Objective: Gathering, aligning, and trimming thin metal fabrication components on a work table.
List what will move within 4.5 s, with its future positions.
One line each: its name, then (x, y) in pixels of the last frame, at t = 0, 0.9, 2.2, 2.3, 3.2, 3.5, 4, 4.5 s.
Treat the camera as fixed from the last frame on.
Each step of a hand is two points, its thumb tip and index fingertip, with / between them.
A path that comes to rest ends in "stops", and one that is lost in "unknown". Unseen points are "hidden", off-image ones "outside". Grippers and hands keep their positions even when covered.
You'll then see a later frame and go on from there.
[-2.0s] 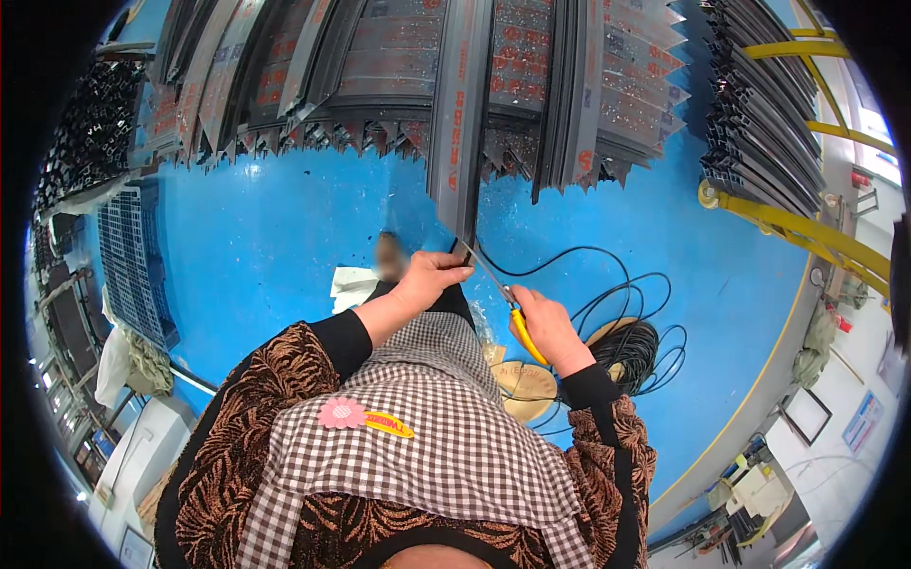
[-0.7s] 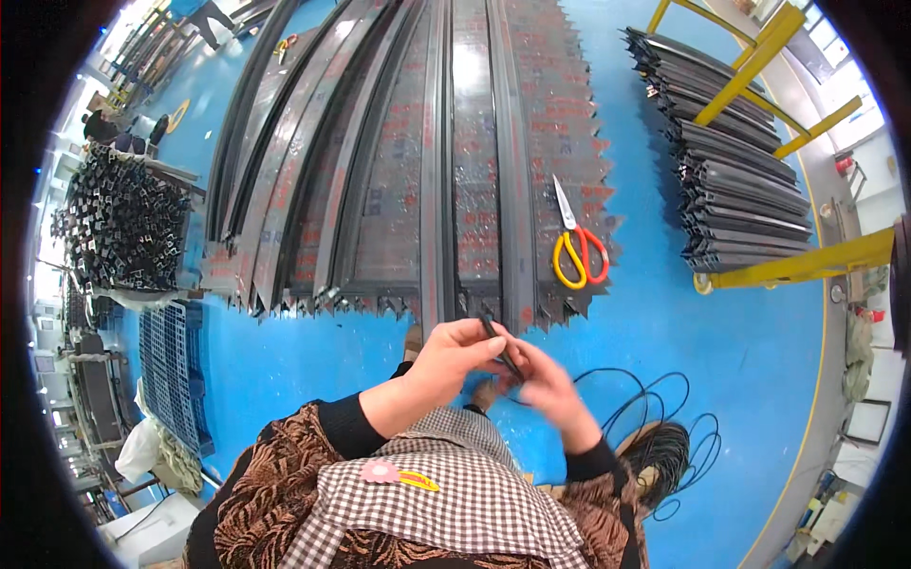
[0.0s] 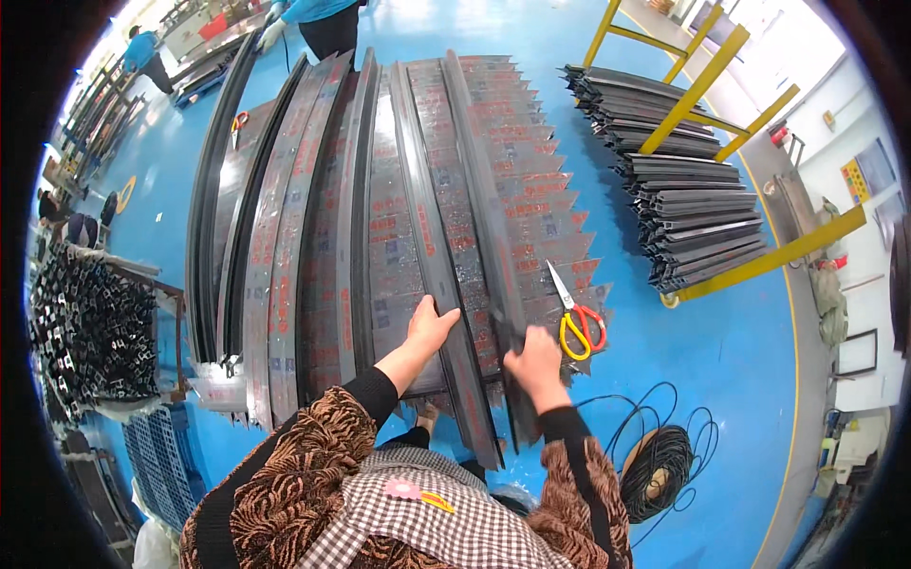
black rubber sealing strip: (605, 398) (605, 398) (605, 398) (605, 398) (605, 398) (605, 398) (605, 398) (692, 277)
long gray metal profile: (430, 249) (457, 238) (678, 313) (694, 313) (700, 229) (689, 196) (689, 170) (689, 170)
long gray metal profile: (491, 235) (489, 240) (697, 311) (710, 313) (712, 239) (702, 202) (692, 180) (692, 180)
left hand: (454, 310)/(438, 312) (451, 289)/(464, 298) (712, 331)/(722, 337) (726, 319)/(738, 327) (728, 203)/(726, 219) (727, 171)/(721, 177) (655, 234)/(652, 238) (734, 275)/(735, 275)
right hand: (516, 344)/(529, 333) (500, 385)/(530, 367) (718, 461)/(735, 439) (727, 447)/(741, 428) (720, 263)/(726, 268) (701, 199)/(701, 211) (670, 212)/(666, 215) (723, 290)/(718, 283)

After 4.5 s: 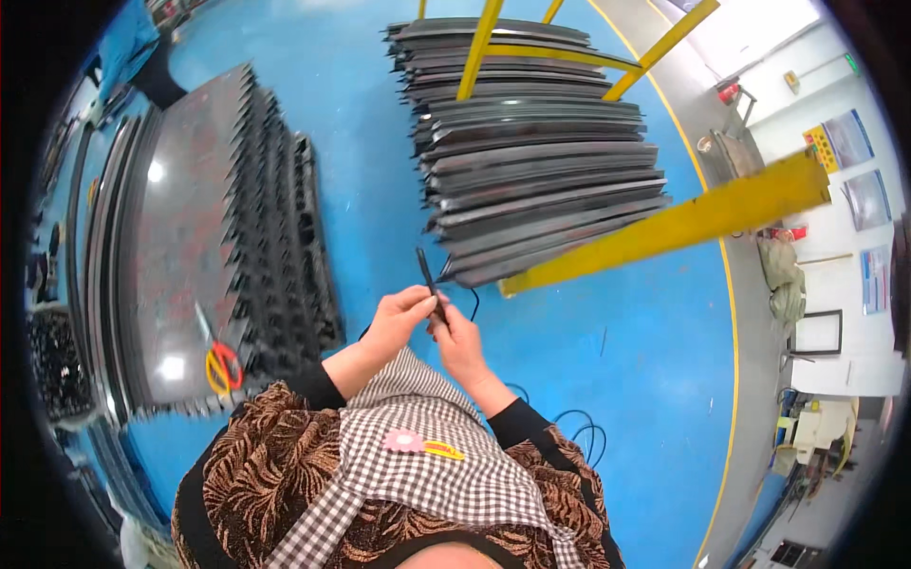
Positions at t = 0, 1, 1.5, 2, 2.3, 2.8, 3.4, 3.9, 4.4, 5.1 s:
black rubber sealing strip: (431, 287) (396, 349) (466, 417) (453, 427) (441, 438) (380, 469) (306, 424) (302, 422) (297, 416) (294, 420)
long gray metal profile: (125, 256) (125, 256) (134, 278) (174, 287) (176, 269) (192, 277) (196, 290) (200, 288) (200, 290) (193, 294)
left hand: (429, 305)/(442, 302) (198, 415)/(198, 404) (148, 374)/(143, 373) (202, 376)/(195, 375) (186, 345)/(173, 325) (187, 330)/(168, 301) (188, 357)/(189, 318) stops
right hand: (430, 322)/(427, 309) (272, 434)/(271, 422) (341, 493)/(345, 491) (366, 495)/(365, 493) (349, 501)/(348, 500) (261, 499)/(267, 495) (229, 466)/(234, 466) (228, 463)/(232, 462) (226, 455)/(230, 454) (232, 458)/(239, 458)

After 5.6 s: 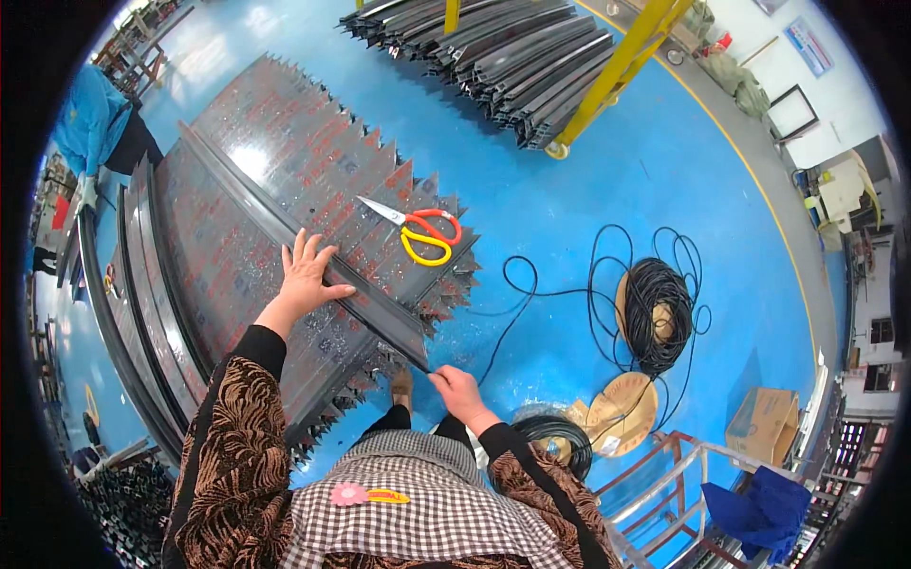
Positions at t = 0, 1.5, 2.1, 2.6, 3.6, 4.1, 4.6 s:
black rubber sealing strip: (427, 370) (446, 381) (446, 377) (454, 388) (441, 370) (458, 376) (452, 373)
right hand: (435, 381)/(440, 382) (454, 391)/(457, 384) (451, 387)/(451, 382) (461, 397)/(461, 391) (445, 378)/(443, 377) (461, 385)/(461, 381) (461, 383)/(460, 379)

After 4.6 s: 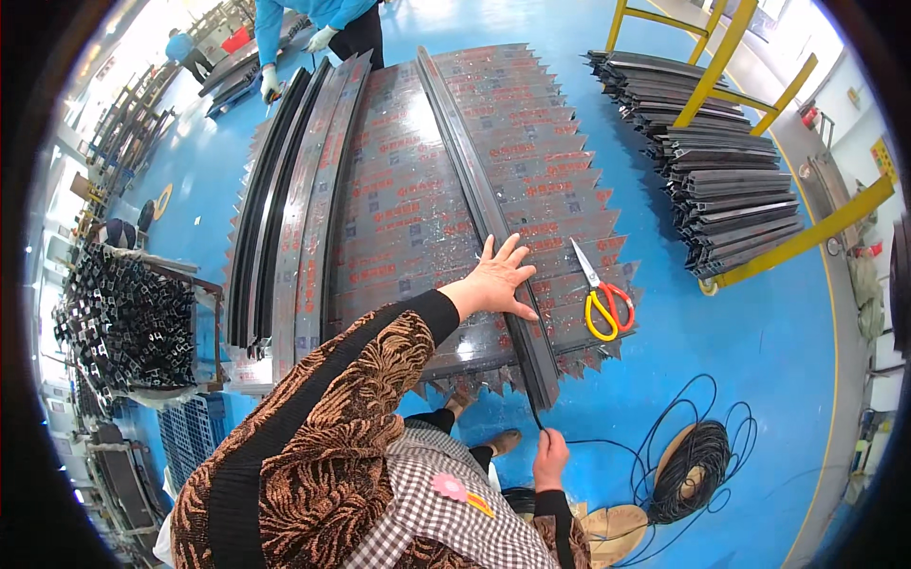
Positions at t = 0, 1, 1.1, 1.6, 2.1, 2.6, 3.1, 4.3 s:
scissors with red and yellow handles: (599, 292) (599, 292) (599, 292) (599, 292) (599, 292) (599, 292) (599, 292) (502, 482)
black rubber sealing strip: (539, 424) (540, 426) (539, 424) (541, 417) (548, 427) (555, 422) (560, 427) (538, 420)
long gray metal profile: hidden (505, 247) (492, 230) (489, 221) (487, 216) (481, 203) (484, 203) (512, 273)
right hand: (541, 436)/(541, 433) (543, 441)/(543, 440) (541, 438)/(541, 438) (540, 426)/(537, 426) (548, 438)/(546, 438) (554, 428)/(551, 422) (561, 438)/(562, 428) (482, 487)/(498, 473)

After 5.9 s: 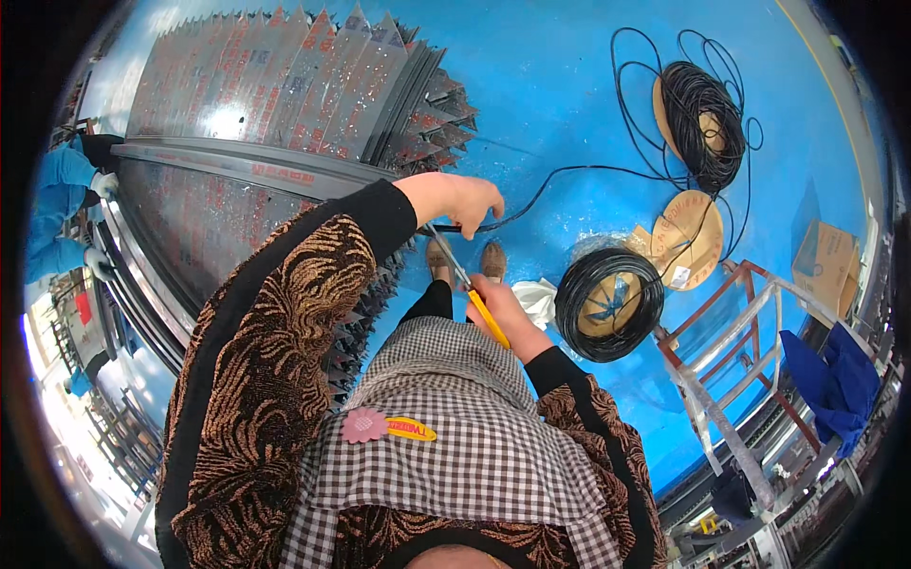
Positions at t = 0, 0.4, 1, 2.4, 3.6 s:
scissors with red and yellow handles: (471, 289) (581, 261) (512, 282) (459, 282) (360, 281)
black rubber sealing strip: (467, 229) (510, 255) (472, 244) (391, 237) (285, 360)
long gray metal profile: (270, 168) (270, 168) (244, 170) (257, 105) (257, 105)
left hand: (461, 235)/(490, 221) (492, 265)/(504, 255) (236, 148)/(202, 170) (410, 243)/(411, 226) (325, 335)/(344, 337)
right hand: (466, 311)/(463, 284) (552, 264)/(572, 226) (498, 306)/(500, 271) (460, 292)/(453, 250) (390, 278)/(393, 251)

